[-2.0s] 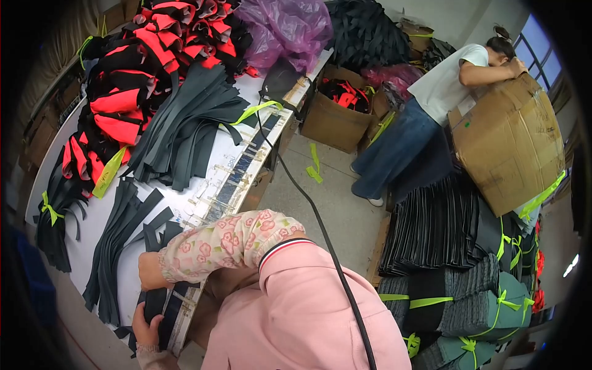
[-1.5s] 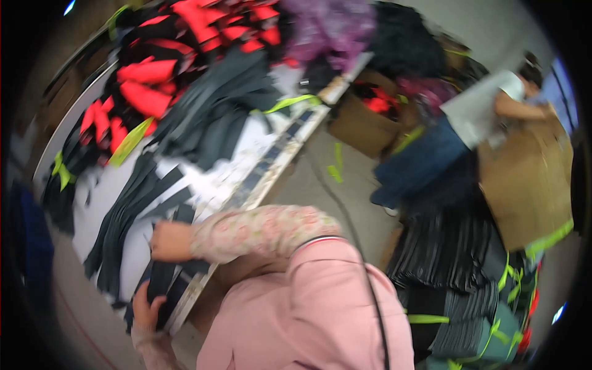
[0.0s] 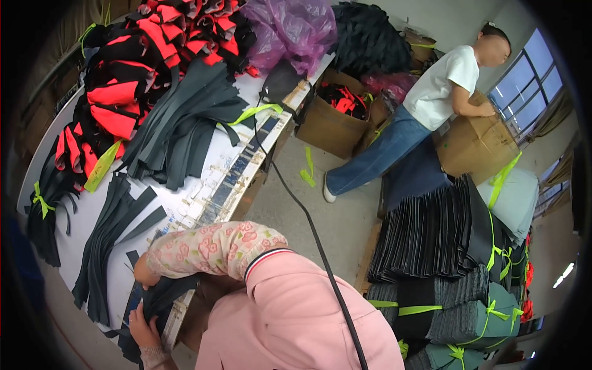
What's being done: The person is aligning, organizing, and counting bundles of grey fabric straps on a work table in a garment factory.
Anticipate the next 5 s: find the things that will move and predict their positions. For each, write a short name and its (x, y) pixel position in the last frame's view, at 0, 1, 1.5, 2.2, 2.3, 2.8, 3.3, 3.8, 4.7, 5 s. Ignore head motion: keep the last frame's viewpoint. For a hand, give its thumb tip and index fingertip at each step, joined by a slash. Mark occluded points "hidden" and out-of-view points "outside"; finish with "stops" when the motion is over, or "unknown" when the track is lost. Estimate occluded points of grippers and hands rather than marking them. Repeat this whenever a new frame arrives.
bundle of dark grey fabric straps: (159, 300) (162, 294) (154, 294) (159, 304) (156, 305) (162, 298) (161, 309) (161, 308) (140, 292) (137, 292)
left hand: (153, 319)/(139, 305) (158, 318)/(142, 300) (159, 317)/(143, 302) (163, 329)/(142, 313) (162, 330)/(141, 315) (173, 313)/(141, 294) (170, 323)/(139, 307) (167, 341)/(137, 322) (137, 306)/(131, 303) (132, 309)/(128, 305)
right hand: (151, 290)/(150, 281) (156, 287)/(134, 274) (162, 271)/(157, 270) (187, 268)/(169, 263) (179, 264)/(161, 259) (190, 273)/(158, 259) (185, 296)/(151, 275) (181, 283)/(163, 270) (170, 228)/(150, 224) (171, 228)/(151, 220)

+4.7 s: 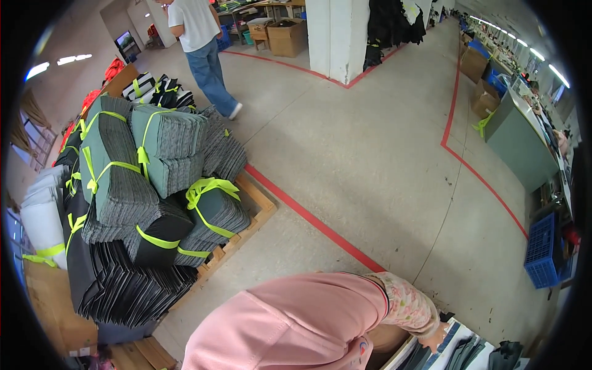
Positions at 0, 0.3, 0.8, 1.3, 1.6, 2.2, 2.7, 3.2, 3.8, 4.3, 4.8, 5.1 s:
bundle of dark grey fabric straps: (417, 358) (420, 357) (422, 351) (431, 347) stops
left hand: (424, 352)/(430, 351) (430, 350)/(433, 351) (420, 235)/(425, 219) (205, 101)/(200, 108) (212, 102)/(195, 104) (212, 104)/(197, 105) (205, 103)/(205, 107) (216, 109)/(204, 110) (222, 120)/(209, 117) (232, 128)/(226, 124) (238, 129)/(238, 127) (244, 130)/(245, 129)

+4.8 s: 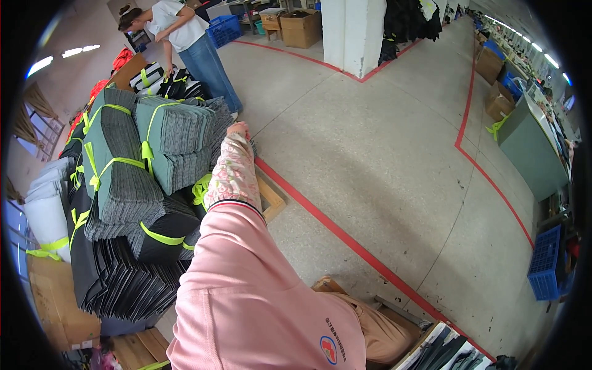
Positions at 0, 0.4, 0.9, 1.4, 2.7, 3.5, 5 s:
bundle of dark grey fabric straps: (429, 354) (429, 357) (432, 355) (430, 358) (431, 357) (431, 358) (401, 367)
left hand: (248, 124)/(248, 121) (255, 125)/(256, 124) (256, 126)/(258, 125) (261, 127)/(263, 127) (272, 130)/(274, 129) (281, 138)/(281, 135) (426, 294)/(442, 295)

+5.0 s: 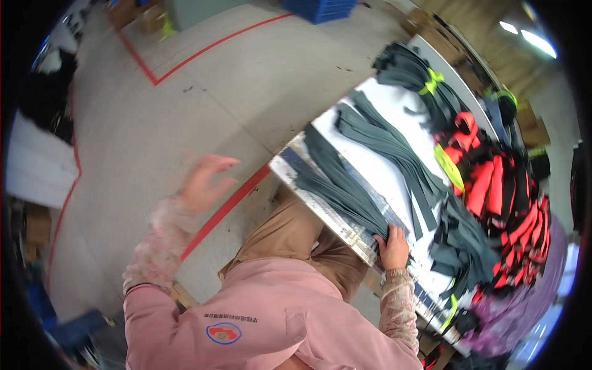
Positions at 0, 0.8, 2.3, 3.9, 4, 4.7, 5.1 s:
bundle of dark grey fabric straps: (340, 193) (357, 211) (352, 204) (363, 207) (366, 208) (348, 182) (385, 175)
left hand: (227, 188)/(231, 168) (304, 182)/(317, 167) (313, 185)/(326, 172) (304, 171)/(326, 152) (306, 171)/(329, 152) (324, 175)/(343, 153) (348, 170)/(378, 135)
right hand: (377, 237)/(391, 226) (377, 252)/(394, 240) (384, 247)/(395, 232) (395, 264)/(410, 252) (396, 264)/(412, 252) (345, 186)/(353, 161) (384, 173)/(378, 161)

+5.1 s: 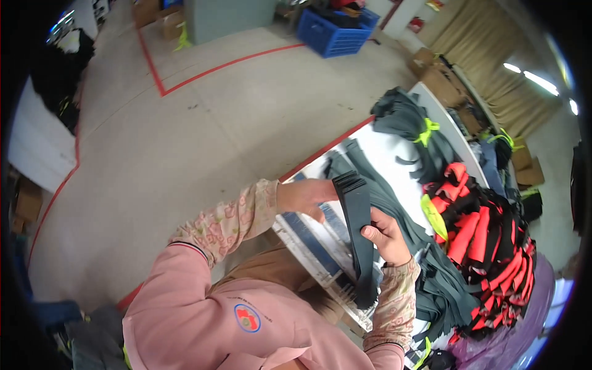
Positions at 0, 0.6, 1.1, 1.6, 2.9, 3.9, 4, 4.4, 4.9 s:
bundle of dark grey fabric straps: (359, 231) (370, 250) (391, 266) (391, 271) (390, 279) (390, 279) (389, 279) (388, 280) (387, 284)
left hand: (323, 226)/(357, 193) (400, 257)/(423, 230) (418, 273)/(443, 244) (421, 278)/(442, 253) (420, 294)/(440, 271) (417, 295)/(440, 268) (416, 296)/(439, 270) (414, 299)/(443, 271) (415, 302)/(440, 277)
right hand: (358, 229)/(355, 217) (431, 239)/(445, 215) (445, 252)/(460, 229) (449, 260)/(464, 240) (448, 277)/(465, 256) (444, 275)/(458, 249) (446, 274)/(459, 249) (444, 280)/(462, 253) (444, 286)/(463, 262)

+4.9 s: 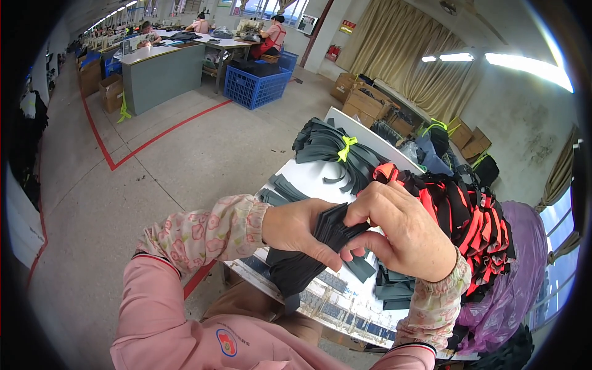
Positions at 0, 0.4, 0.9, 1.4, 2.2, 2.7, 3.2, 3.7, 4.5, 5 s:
bundle of dark grey fabric straps: (299, 263) (300, 262) (301, 266) (300, 269) (304, 272) (303, 277) (305, 275) (310, 282) (333, 249) (292, 232)
left hand: (337, 273)/(358, 247) (337, 273)/(359, 246) (342, 273)/(358, 248) (332, 280)/(361, 250) (343, 288)/(360, 260) (350, 292)/(358, 266) (347, 285)/(357, 261) (340, 294)/(362, 269) (370, 245)/(371, 217) (269, 183)/(274, 164)
right hand: (355, 249)/(355, 221) (354, 248)/(350, 219) (365, 246)/(359, 216) (361, 253)/(348, 220) (370, 253)/(368, 223) (365, 263)/(336, 213) (364, 281)/(338, 209) (363, 268)/(356, 236) (358, 254)/(336, 193) (318, 290)/(328, 274)

